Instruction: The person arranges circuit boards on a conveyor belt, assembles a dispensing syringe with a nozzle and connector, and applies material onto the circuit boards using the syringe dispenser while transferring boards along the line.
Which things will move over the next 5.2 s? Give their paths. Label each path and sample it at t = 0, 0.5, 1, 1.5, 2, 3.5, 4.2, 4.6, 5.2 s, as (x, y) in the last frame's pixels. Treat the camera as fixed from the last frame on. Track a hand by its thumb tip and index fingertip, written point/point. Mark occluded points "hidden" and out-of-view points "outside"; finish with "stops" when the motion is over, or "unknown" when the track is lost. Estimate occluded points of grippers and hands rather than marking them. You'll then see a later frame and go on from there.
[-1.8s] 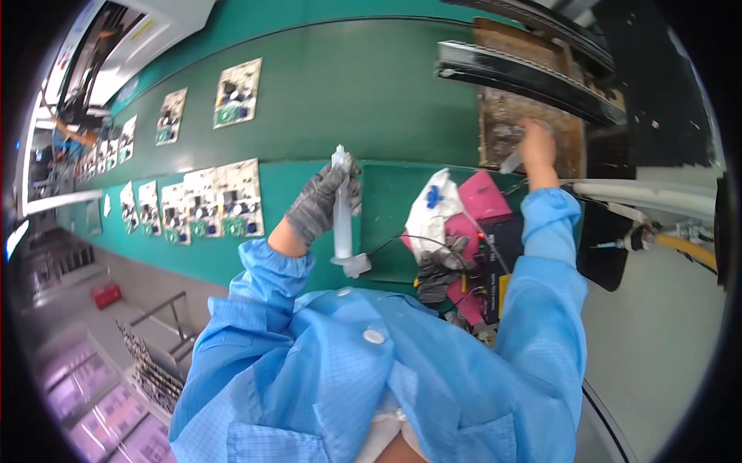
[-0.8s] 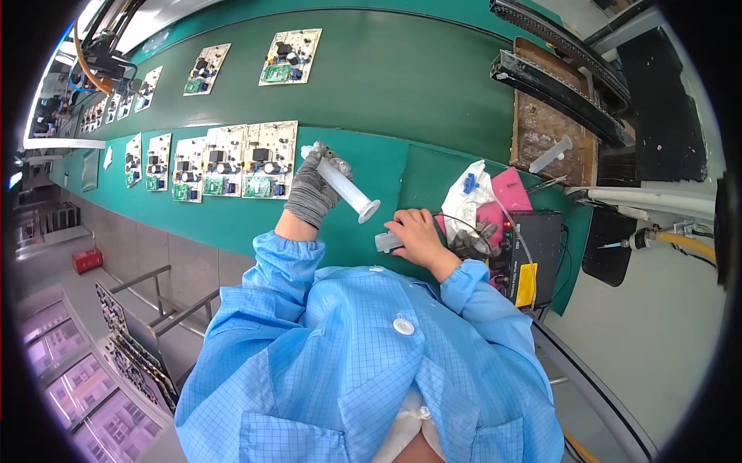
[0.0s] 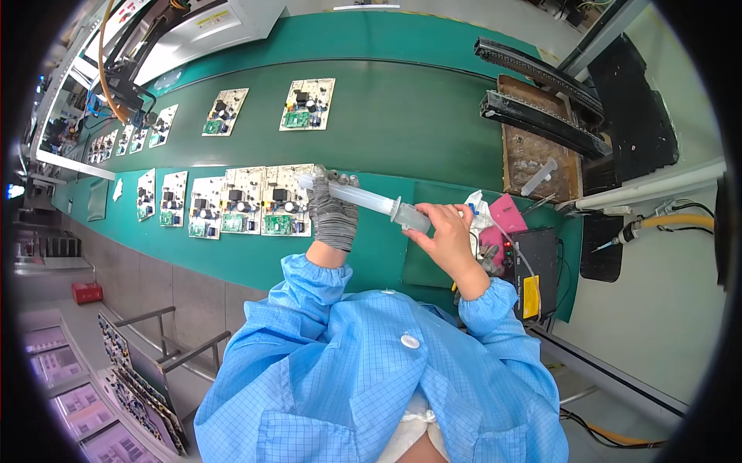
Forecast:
translucent dispensing syringe barrel: (351, 194) (368, 199) (388, 190) (411, 186) (419, 177) (460, 169) (458, 182) (446, 190) (421, 233)
blue syringe adapter with air hose: (472, 210) (472, 205) (472, 199) (461, 208) (467, 209) (499, 215) (495, 216) (493, 231) (462, 237)
translucent clip switch with black wire: (412, 216) (408, 246) stops
gray knit work glove: (334, 212) (346, 212) (364, 202) (389, 198) (397, 192) (475, 176) (480, 185) (475, 189) (389, 226)
left hand: (315, 170)/(327, 175) (335, 172)/(345, 180) (351, 163)/(363, 169) (376, 154)/(389, 166) (384, 139)/(394, 154) (459, 128)/(468, 163) (485, 166)/(466, 181) (476, 214)/(474, 190) (419, 271)/(424, 226)
right hand: (410, 233)/(420, 210) (438, 229)/(448, 205) (467, 215)/(481, 190) (454, 225)/(473, 195) (452, 227)/(478, 186) (472, 216)/(491, 196) (472, 203)/(498, 187) (464, 236)/(473, 210) (461, 234)/(466, 221)

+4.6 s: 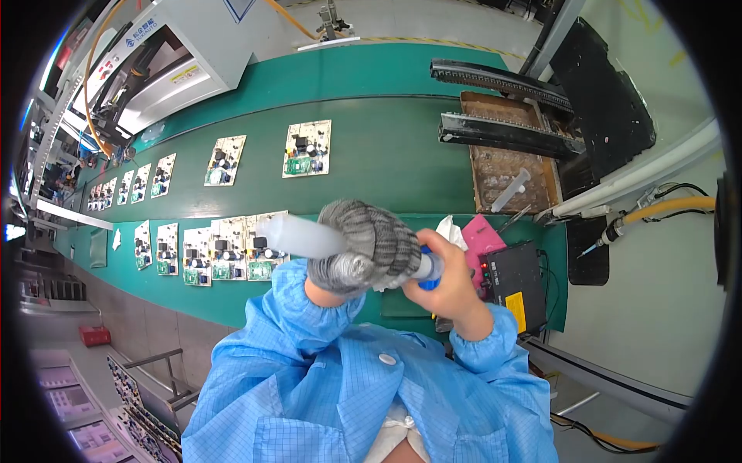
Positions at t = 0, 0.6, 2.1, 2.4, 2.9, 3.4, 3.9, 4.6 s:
translucent dispensing syringe barrel: (345, 248) (370, 274) (367, 368) (361, 345) (368, 330) (361, 362) (394, 234) (406, 206)
blue syringe adapter with air hose: (430, 269) (412, 274) (382, 361) (372, 336) (379, 330) (368, 358) (426, 259) (432, 231)
gray knit work glove: (364, 247) (337, 272) (340, 372) (335, 350) (342, 316) (335, 363) (278, 227) (354, 248)
left hand: (360, 272)/(369, 245) (365, 312)/(372, 268) (370, 393)/(386, 358) (366, 375)/(383, 340) (361, 365)/(379, 331) (366, 367)/(385, 335) (271, 189)/(304, 182) (365, 223)/(376, 211)
right hand: (401, 277)/(407, 251) (412, 270)/(411, 258) (378, 373)/(375, 354) (370, 342)/(365, 324) (358, 352)/(367, 337) (360, 364)/(363, 345) (405, 257)/(422, 269) (394, 225)/(388, 234)

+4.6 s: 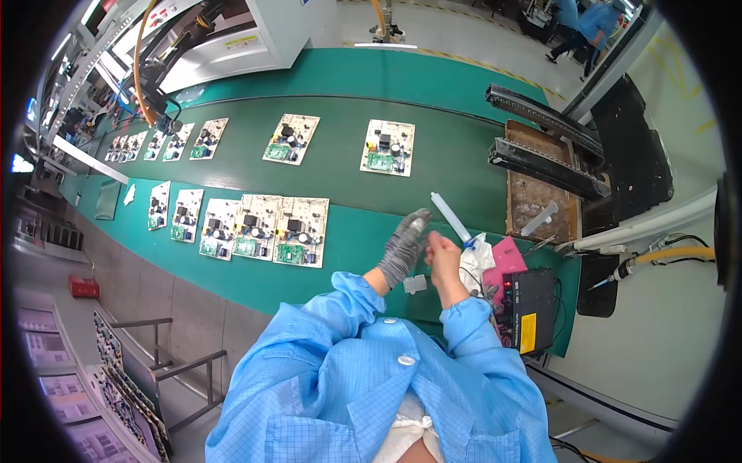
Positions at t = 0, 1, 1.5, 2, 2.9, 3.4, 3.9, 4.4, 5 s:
translucent dispensing syringe barrel: (450, 216) (450, 216) (450, 216) (450, 216) (458, 215) (436, 280) (407, 299) (406, 311) (411, 281)
blue syringe adapter with air hose: (470, 243) (470, 243) (470, 243) (470, 243) (470, 244) (472, 308) (452, 327) (448, 324) (446, 288)
gray knit work glove: (405, 247) (386, 270) (388, 259) (383, 278) (408, 248) stops
left hand: (421, 224)/(429, 215) (378, 257)/(404, 241) (389, 252)/(409, 231) (385, 282)/(399, 268) (417, 238)/(428, 218) (426, 287)/(428, 281) (412, 319)/(404, 303) (400, 326)/(395, 312) (401, 293)/(398, 285)
right hand: (440, 231)/(431, 239) (422, 263)/(417, 253) (432, 249)/(435, 243) (441, 253)/(444, 252) (462, 244)/(475, 231) (450, 323)/(458, 287) (429, 332)/(450, 312) (437, 310)/(443, 309) (452, 265)/(440, 284)

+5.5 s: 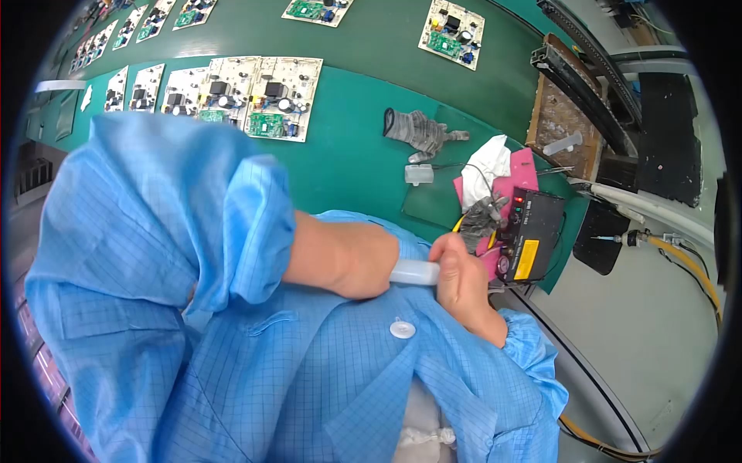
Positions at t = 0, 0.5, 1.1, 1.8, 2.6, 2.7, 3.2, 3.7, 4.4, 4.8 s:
translucent dispensing syringe barrel: (397, 271) (387, 247) (402, 265) (418, 210) (500, 155) (505, 171) (514, 208) (526, 207) (528, 202) (525, 198)
blue syringe adapter with air hose: (476, 219) (467, 248) (456, 240) (446, 233) (539, 199) (539, 220) (548, 236) (569, 239) (576, 245) (565, 219)
translucent clip switch with black wire: (419, 174) (419, 174) (419, 174) (419, 174) (419, 174) (420, 174) (427, 176) (458, 173) (477, 166) (494, 182)
left hand: (377, 288)/(364, 274) (397, 271)/(376, 264) (399, 285)/(376, 277) (384, 206)/(384, 201) (482, 162)/(498, 151) (493, 177)/(515, 169) (420, 188)/(426, 165) (453, 191)/(465, 161) (472, 183)/(491, 159) (491, 201)/(507, 173)
right hand: (442, 252)/(436, 256) (470, 239)/(455, 227) (481, 243)/(460, 253) (456, 197)/(434, 218) (488, 200)/(489, 179) (516, 192)/(512, 169) (540, 218)/(525, 209) (556, 219)/(537, 204) (550, 223)/(547, 205) (520, 198)/(546, 175)

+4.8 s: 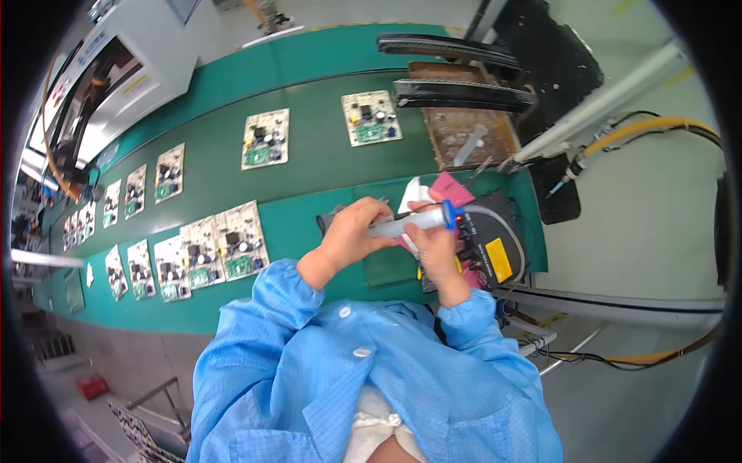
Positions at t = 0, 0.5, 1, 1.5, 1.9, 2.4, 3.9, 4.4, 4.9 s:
translucent dispensing syringe barrel: (408, 223) (383, 208) (382, 169) (389, 151) (468, 107) (495, 144) (490, 124) (448, 171) (355, 203)
blue syringe adapter with air hose: (450, 214) (405, 161) (379, 121) (385, 104) (481, 95) hidden (523, 141) (461, 221) (345, 252)
translucent clip switch with black wire: (383, 228) (380, 197) hidden hidden hidden hidden hidden hidden hidden
cream circuit board with green module: (371, 118) (371, 118) (371, 118) (371, 118) (371, 118) (371, 118) (291, 214) (286, 223) (286, 223)
left hand: (393, 242)/(388, 215) (402, 202)/(398, 185) (375, 135)/(388, 150) (382, 115)/(394, 126) (473, 116)/(470, 110) (498, 168)/(509, 150) (291, 254)/(289, 224) (368, 210)/(356, 182) (364, 200)/(360, 188)
right hand: (406, 225)/(428, 191) (391, 188)/(387, 186) (451, 182)/(449, 179) (450, 185)/(448, 181) (488, 163)/(498, 156) (508, 169)/(513, 146) (515, 141)/(509, 126) (449, 210)/(467, 193) (461, 184)/(457, 178)

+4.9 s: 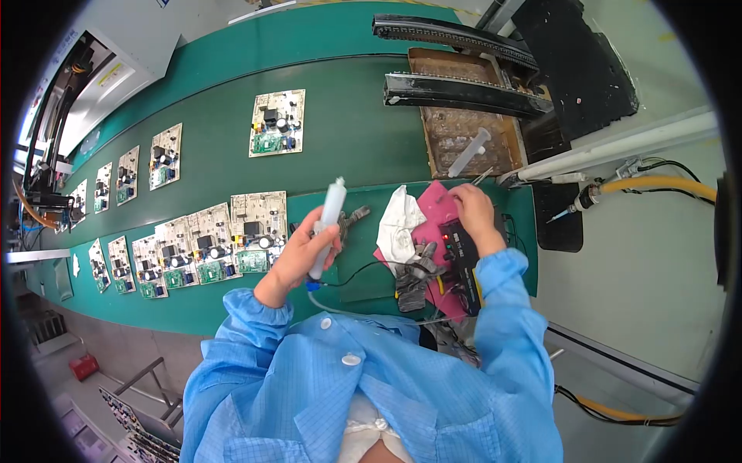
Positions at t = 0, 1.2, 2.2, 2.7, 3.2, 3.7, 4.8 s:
translucent dispensing syringe barrel: (327, 229) (366, 232) (375, 233) (375, 232) (371, 237) (362, 227) (367, 235)
blue syringe adapter with air hose: (313, 285) (334, 281) hidden hidden hidden hidden hidden
thin metal pin: hidden (430, 192) (416, 199) (413, 200) hidden hidden (399, 209)
left hand: (336, 228)/(335, 209) (376, 246)/(370, 225) (383, 250)/(376, 228) (383, 249)/(376, 229) (380, 252)/(373, 229) (368, 244)/(360, 222) (373, 253)/(371, 226)
right hand: (455, 203)/(451, 196) (435, 196)/(437, 192) (427, 199)/(427, 193) (423, 201)/(425, 195) (463, 140)/(465, 138) (439, 131)/(437, 130) (414, 208)/(412, 203)

